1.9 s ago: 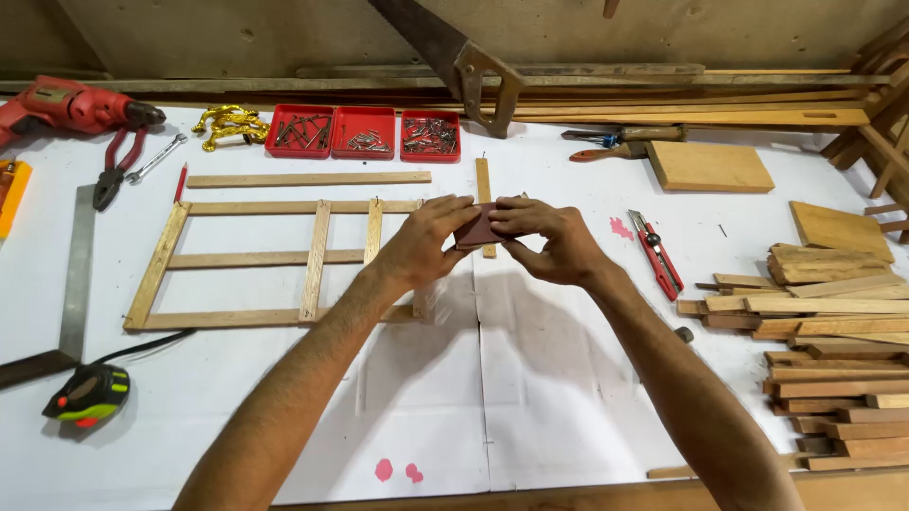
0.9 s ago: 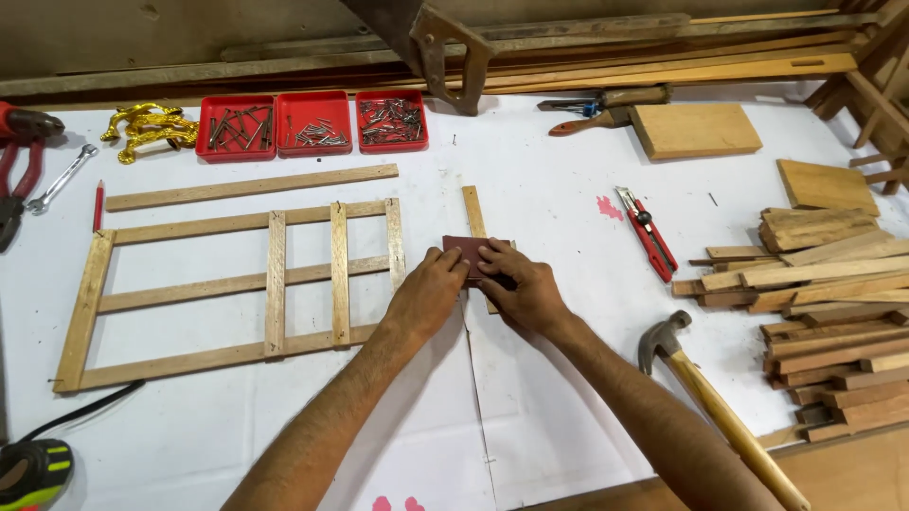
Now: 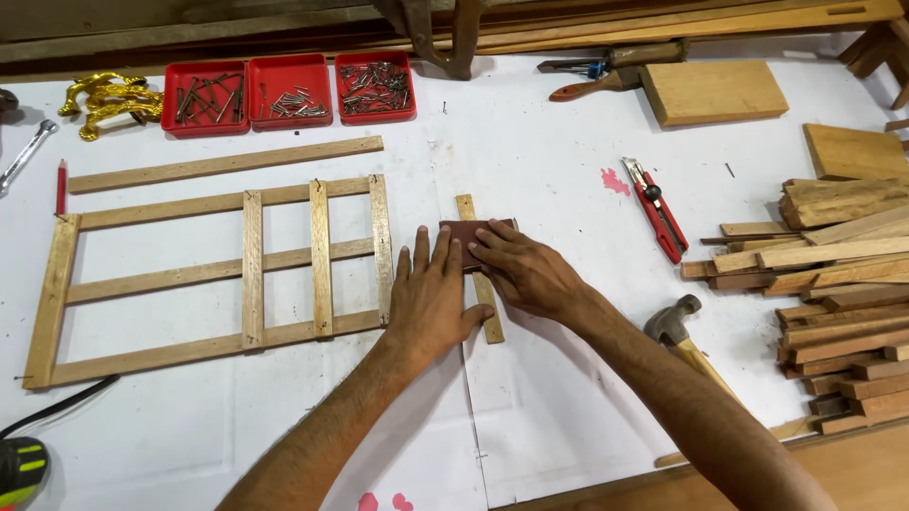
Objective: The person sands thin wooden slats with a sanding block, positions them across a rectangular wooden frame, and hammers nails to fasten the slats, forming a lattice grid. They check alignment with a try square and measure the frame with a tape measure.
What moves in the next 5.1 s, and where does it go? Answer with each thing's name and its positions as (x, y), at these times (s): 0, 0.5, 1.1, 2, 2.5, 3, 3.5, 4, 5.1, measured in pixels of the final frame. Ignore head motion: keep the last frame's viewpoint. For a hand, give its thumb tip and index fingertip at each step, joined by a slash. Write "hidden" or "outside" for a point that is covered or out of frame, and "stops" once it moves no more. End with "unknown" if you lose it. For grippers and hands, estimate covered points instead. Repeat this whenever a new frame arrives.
folded sandpaper, maroon with beige backing: (472, 241) (475, 242) (484, 252) (488, 256) (484, 242) (481, 236) (489, 249) (477, 214) (476, 205)
short thin wooden slat: (480, 275) (480, 275) (477, 249) (479, 256) (486, 277) (487, 271) (483, 263) (492, 262) (492, 262)
left hand: (488, 315)/(450, 242) (494, 317)/(456, 241) (478, 291)/(472, 248) (480, 293)/(476, 256) (476, 273)/(475, 243) (493, 299)/(472, 242) (489, 291)/(475, 226) (493, 296)/(456, 220) (494, 292)/(466, 217)
right hand: (486, 273)/(476, 249) (486, 273)/(476, 248) (497, 281)/(488, 260) (501, 286)/(490, 268) (489, 272)/(483, 249) (490, 265)/(479, 251) (492, 277)/(484, 256) (489, 248)/(479, 221) (486, 234)/(478, 213)

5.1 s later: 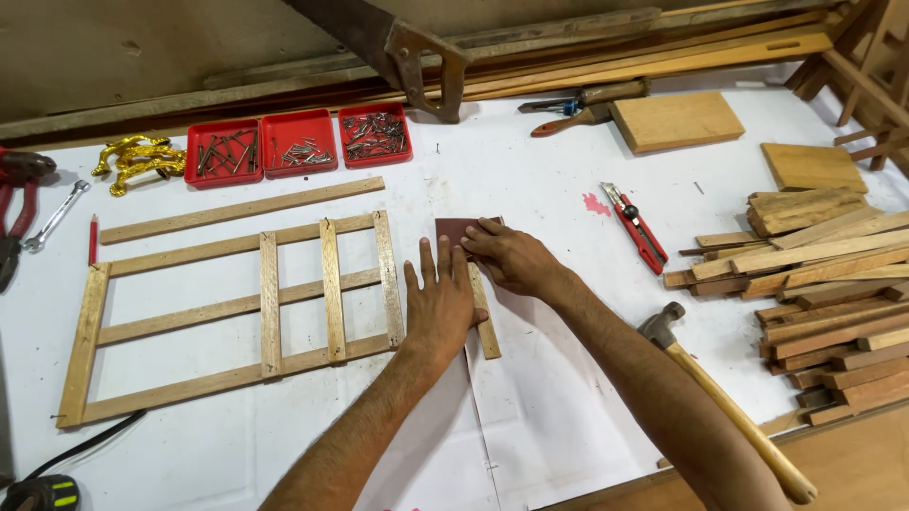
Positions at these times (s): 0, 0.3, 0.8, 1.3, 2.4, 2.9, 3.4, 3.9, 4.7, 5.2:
folded sandpaper, maroon with beige backing: (463, 236) (494, 210) (498, 257) (470, 304) (368, 341) (68, 377) outside outside outside outside
left hand: (486, 317)/(454, 248) (480, 260)/(443, 219) (457, 269)/(468, 283) (429, 296)/(436, 315) (280, 324)/(337, 324) outside outside outside (304, 290)/(270, 251) (470, 278)/(456, 251)
right hand: (475, 262)/(466, 243) (517, 209)/(505, 198) (547, 237)/(508, 267) (503, 269)/(460, 284) (373, 276)/(356, 327) (17, 323)/(65, 369) outside (15, 333)/(13, 301) (326, 274)/(329, 246) (485, 289)/(506, 286)

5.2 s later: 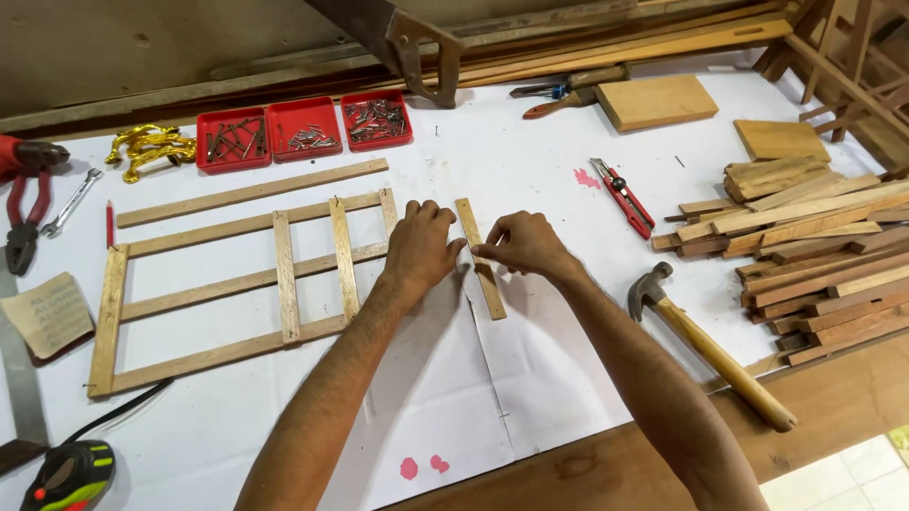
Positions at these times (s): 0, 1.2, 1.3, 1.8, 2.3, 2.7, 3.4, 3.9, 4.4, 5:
short thin wooden slat: (480, 258) (495, 226) (496, 230) (439, 236) (275, 298) (284, 305) (423, 281) (397, 270) (387, 268) (380, 275)
wooden lattice frame: (260, 278) (260, 278) (260, 278) (260, 278) (260, 278) (249, 300) (399, 271) (419, 264) (410, 265) (410, 265)
left hand: (462, 245)/(449, 222) (490, 215)/(503, 197) (489, 216)/(498, 195) (425, 219)/(430, 207) (252, 282)/(246, 280) (264, 289)/(264, 293) (412, 258)/(409, 263) (392, 245)/(395, 254) (380, 254)/(355, 234) (379, 323)/(356, 260)
right hand: (476, 253)/(494, 251) (509, 228)/(490, 232) (507, 234)/(492, 241) (447, 249)/(441, 256) (354, 280)/(384, 242) (382, 283)/(400, 238) (519, 269)/(531, 232) (529, 254)/(538, 217) (437, 250)/(439, 219) (390, 325)/(382, 263)

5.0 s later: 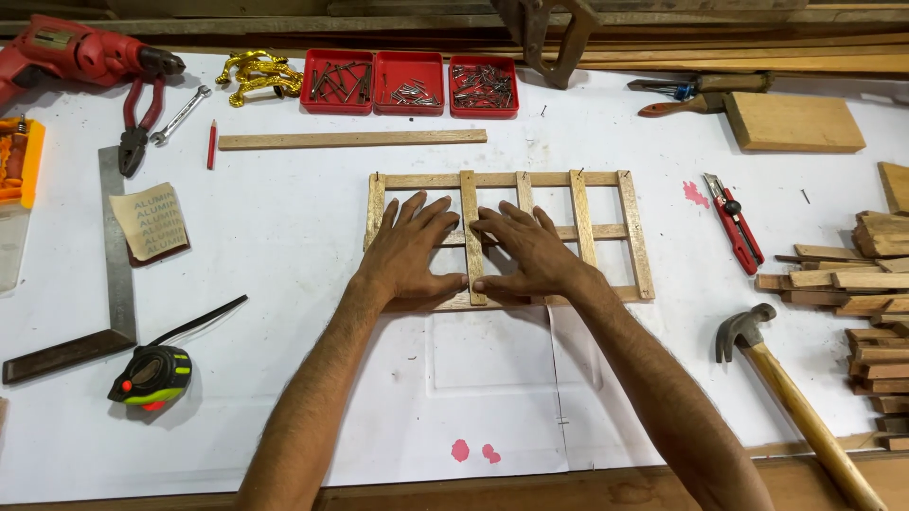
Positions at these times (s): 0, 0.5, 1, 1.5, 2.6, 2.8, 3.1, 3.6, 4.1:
steel try square with dark handle: (118, 260) (118, 260) (118, 260) (118, 260) (118, 260) (118, 260) (108, 252) (94, 215) (407, 119)
left hand: (465, 286)/(453, 218) (458, 280)/(454, 213) (461, 282)/(456, 213) (462, 282)/(459, 213) (199, 315)/(166, 268) (89, 352)/(92, 320) (95, 352)/(87, 332) (113, 322)/(92, 302) (390, 247)/(384, 212)
right hand: (476, 291)/(477, 226) (472, 292)/(475, 229) (473, 293)/(476, 231) (474, 294)/(478, 231) (281, 310)/(272, 256) (188, 337)/(178, 287) (186, 318)/(180, 288) (170, 299)/(177, 272) (427, 225)/(409, 208)

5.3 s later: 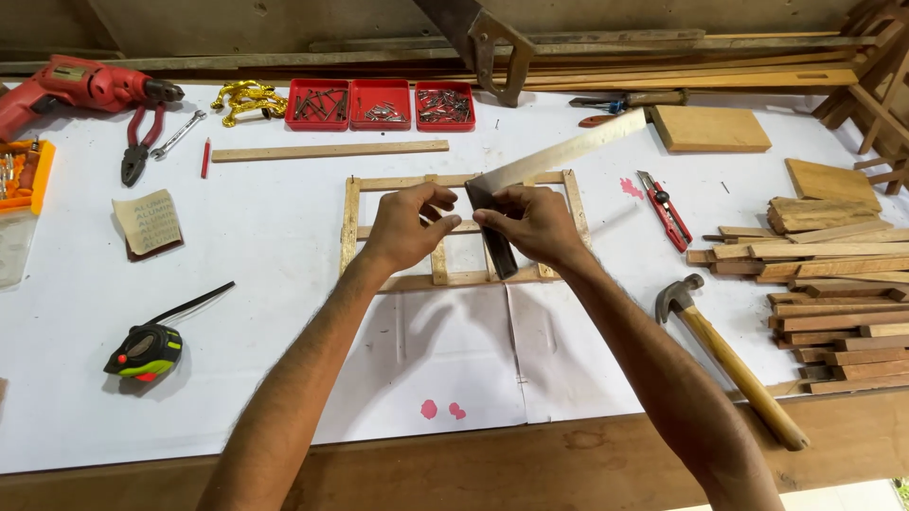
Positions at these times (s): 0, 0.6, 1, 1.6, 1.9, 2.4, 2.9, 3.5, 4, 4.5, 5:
steel try square with dark handle: (547, 158) (525, 206) (518, 216) (517, 219) (529, 212) (483, 122) (235, 204) (234, 233) stops
left hand: (459, 220)/(453, 201) (426, 271)/(425, 215) (428, 270)/(425, 216) (428, 274)/(422, 224) (428, 278)/(424, 231) (363, 178)/(383, 179) (202, 262)/(192, 245) (216, 247)/(202, 238) (385, 194)/(382, 193) (479, 161)/(470, 150) (423, 128)/(418, 118)
right hand: (479, 216)/(488, 208) (452, 236)/(463, 238) (447, 235)/(460, 243) (446, 237)/(463, 247) (449, 239)/(465, 248) (410, 223)/(416, 215) (229, 283)/(235, 276) (236, 275)/(240, 263) (411, 232)/(418, 221) (515, 185)/(518, 174) (476, 127)/(475, 128)

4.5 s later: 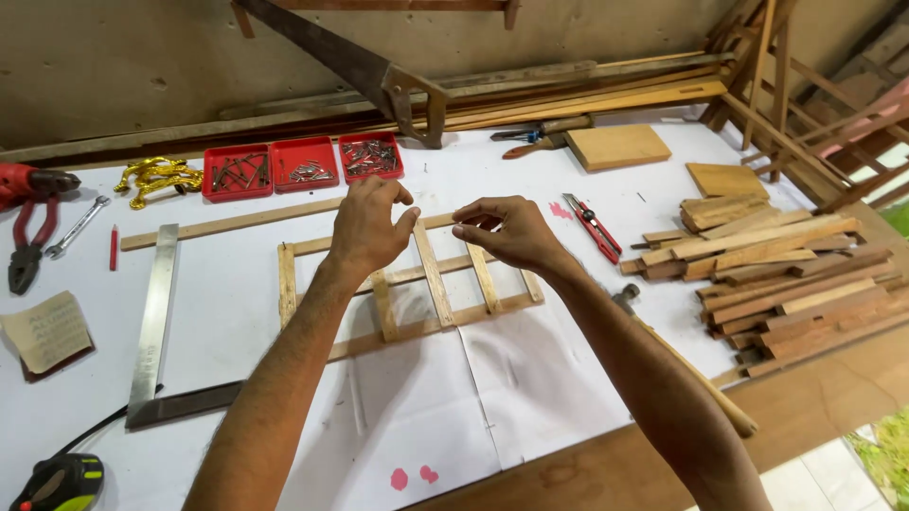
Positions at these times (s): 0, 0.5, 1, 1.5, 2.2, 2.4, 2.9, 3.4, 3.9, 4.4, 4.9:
small metal nail: hidden hidden hidden hidden (375, 138) (374, 137) (380, 166) (534, 200) hidden hidden hidden
claw hammer with wooden handle: (682, 362) (682, 362) (682, 362) (682, 362) (682, 362) (682, 362) (682, 362) (682, 362) (682, 362) (666, 331) (531, 281)
left hand: (416, 213)/(405, 203) (353, 183)/(346, 174) (361, 170)/(361, 163) (363, 171)/(367, 166) (376, 138)/(379, 136) (373, 136)/(377, 130) (381, 172)/(382, 154) (539, 213)/(537, 195) (626, 236)/(627, 235) (593, 217)/(594, 214) (405, 233)/(405, 222)
right hand: (456, 232)/(456, 219) (406, 176)/(406, 175) (398, 180)/(399, 182) (395, 173)/(395, 176) (396, 156)/(393, 152) (393, 156)/(389, 150) (404, 201)/(400, 188) (555, 217)/(544, 199) (632, 288)/(633, 272) (626, 316)/(637, 304) (498, 249)/(501, 258)

